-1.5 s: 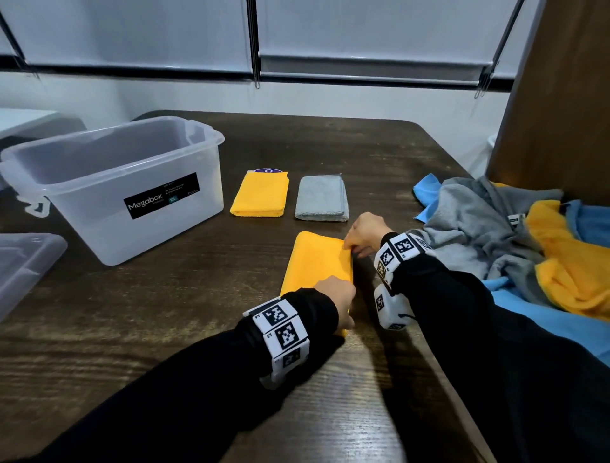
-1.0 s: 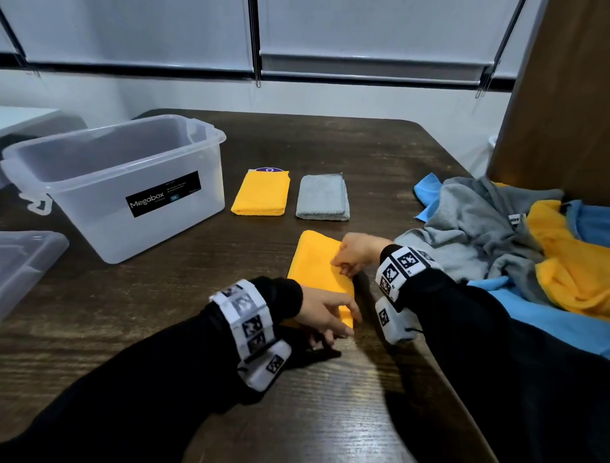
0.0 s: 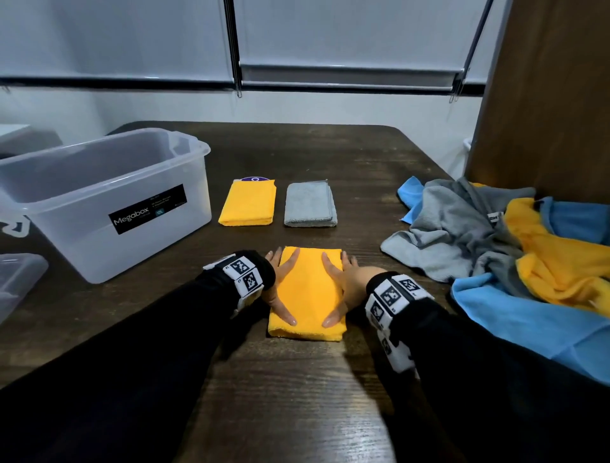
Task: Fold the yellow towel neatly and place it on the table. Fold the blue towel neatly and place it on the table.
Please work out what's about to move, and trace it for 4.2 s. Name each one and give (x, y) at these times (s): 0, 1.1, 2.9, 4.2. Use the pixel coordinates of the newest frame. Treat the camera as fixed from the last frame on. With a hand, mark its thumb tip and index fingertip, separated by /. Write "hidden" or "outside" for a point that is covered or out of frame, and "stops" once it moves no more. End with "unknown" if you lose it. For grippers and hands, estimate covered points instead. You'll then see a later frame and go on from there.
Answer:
yellow towel: (308, 293) (269, 170) (248, 186) (248, 186)
light blue towel: (539, 323) (539, 323) (539, 323) (575, 334)
left hand: (292, 321)/(296, 245) (251, 184)/(253, 167) (237, 212)/(223, 205) (426, 263)/(433, 262)
right hand: (328, 324)/(325, 252) (287, 169)/(291, 154) (279, 220)/(274, 223) (495, 260)/(496, 247)

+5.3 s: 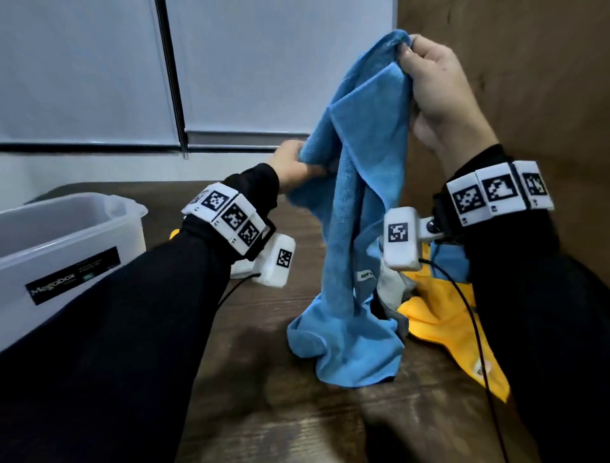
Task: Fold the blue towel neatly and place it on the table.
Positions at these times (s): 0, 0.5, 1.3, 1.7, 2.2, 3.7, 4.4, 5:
light blue towel: (360, 172) (242, 247) (217, 325) (228, 300) (236, 289) (235, 354) (246, 367) (233, 369)
light blue towel: (348, 344) (348, 344) (401, 213) (414, 267) stops
left hand: (344, 168)/(326, 157) (212, 178)/(227, 173) (197, 270)/(208, 262) (182, 238)/(192, 232) (134, 262)/(140, 264) (152, 421)/(192, 331) (201, 423)/(211, 341) (199, 435)/(208, 413)
right hand: (394, 49)/(385, 60) (293, 230)/(296, 241) (365, 227)/(366, 209) (271, 296)/(273, 293) (314, 217)/(298, 216) (322, 347)/(291, 301) (309, 380)/(294, 314) (266, 448)/(284, 410)

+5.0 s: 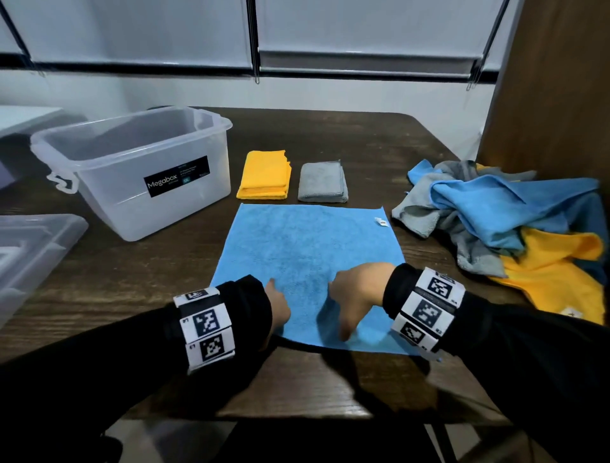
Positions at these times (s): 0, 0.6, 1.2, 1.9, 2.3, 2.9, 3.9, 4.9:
light blue towel: (310, 270) (313, 267) (315, 252) (317, 235) (313, 238) (318, 261) (313, 257) (318, 258)
left hand: (279, 315)/(284, 303) (279, 345)/(283, 308) (270, 258)/(262, 254) (244, 196)/(235, 200) (247, 244)/(238, 224) (236, 233)/(227, 235) (245, 229)/(232, 229) (292, 265)/(282, 224)
right hand: (336, 336)/(352, 312) (353, 352)/(336, 294) (397, 262)/(386, 250) (398, 204)/(405, 211) (376, 246)/(385, 239) (401, 246)/(425, 233) (392, 233)/(402, 232) (343, 262)/(347, 231)

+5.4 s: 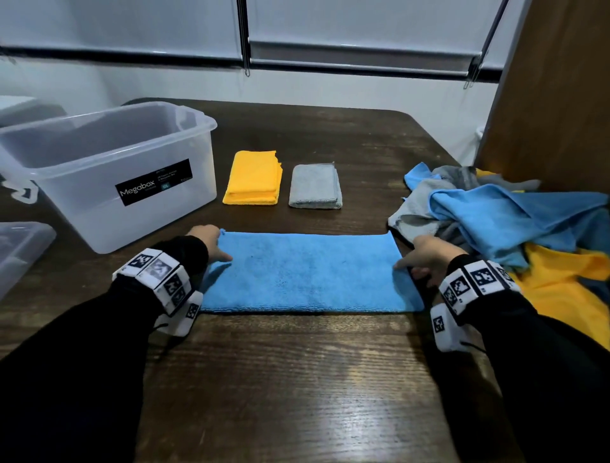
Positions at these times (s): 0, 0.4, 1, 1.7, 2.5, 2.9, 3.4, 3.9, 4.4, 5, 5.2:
light blue towel: (309, 272) (305, 272) (285, 276) (295, 273) (310, 251) (315, 251) (318, 262) (323, 251) (354, 223) (387, 162) (372, 159)
left hand: (235, 260)/(215, 256) (228, 268)/(207, 278) (268, 228)/(256, 243) (274, 231)/(259, 239) (346, 282)/(333, 275) (341, 295)/(342, 276) (347, 349)/(345, 297) (331, 294)/(335, 286) (321, 199)/(319, 197) (317, 202)/(316, 183) (309, 191)/(308, 187)
right hand: (398, 272)/(410, 267) (380, 269)/(384, 266) (301, 261)/(306, 263) (294, 265)/(287, 266) (326, 238)/(333, 234) (340, 240)/(338, 222) (334, 237)/(342, 241) (338, 243)/(336, 244) (368, 221)/(360, 221) (395, 155)/(394, 156) (385, 160)/(381, 162)

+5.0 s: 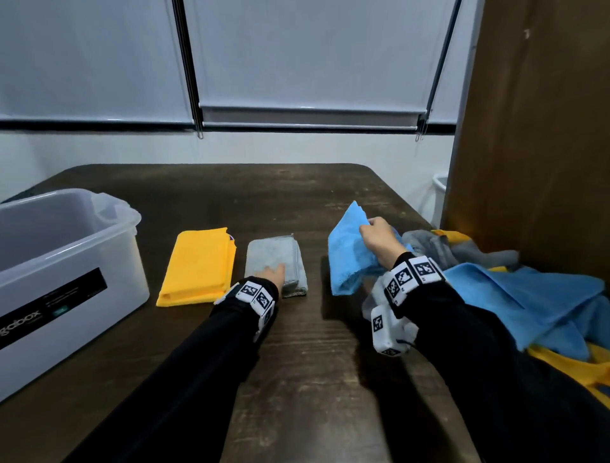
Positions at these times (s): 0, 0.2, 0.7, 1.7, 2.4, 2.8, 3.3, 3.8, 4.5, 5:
light blue towel: (353, 252) (336, 244) (335, 266) (332, 265) (335, 280) stops
light blue towel: (524, 303) (524, 303) (524, 303) (524, 303) (525, 313) (525, 326) outside outside outside outside
left hand: (277, 290)/(275, 265) (267, 275)/(267, 267) (281, 304)/(290, 268) (285, 313)/(298, 268) (300, 403)/(311, 359) (283, 435)/(300, 387) outside/(288, 391) outside/(329, 455) (111, 371)/(137, 344) outside/(14, 305)
right hand: (361, 233)/(359, 235) (350, 236)/(346, 239) (360, 266)/(347, 253) (353, 279)/(357, 271) (436, 304)/(433, 267) (451, 305)/(437, 288) (313, 436)/(305, 376) (346, 416)/(358, 398) (464, 302)/(479, 365) (452, 292)/(448, 294)

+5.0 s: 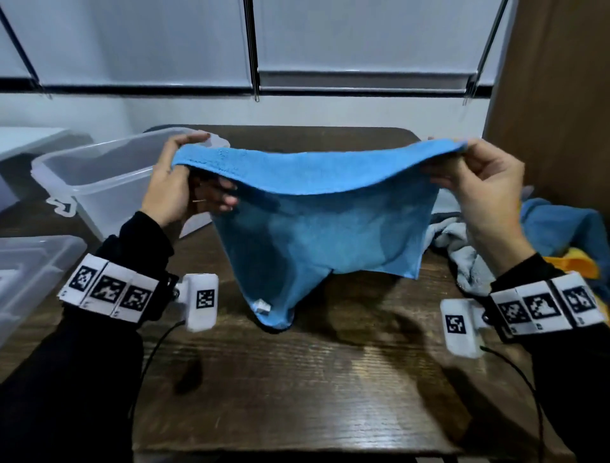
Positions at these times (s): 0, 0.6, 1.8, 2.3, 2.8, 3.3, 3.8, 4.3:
light blue towel: (315, 224) (328, 233) (313, 267) (313, 251) (321, 297) (318, 292) (318, 274) (317, 269)
left hand: (195, 160)/(211, 143) (275, 250)/(257, 172) (225, 254)/(253, 255) (220, 214)/(233, 203) (270, 313)/(273, 279) (288, 326)/(292, 328) (258, 274)/(253, 278) (234, 305)/(235, 281)
right hand: (440, 147)/(435, 142) (385, 204)/(417, 145) (391, 259)/(382, 259) (402, 225)/(391, 209) (385, 316)/(364, 279) (383, 386)/(377, 357) (388, 297)/(393, 291) (404, 287)/(408, 281)

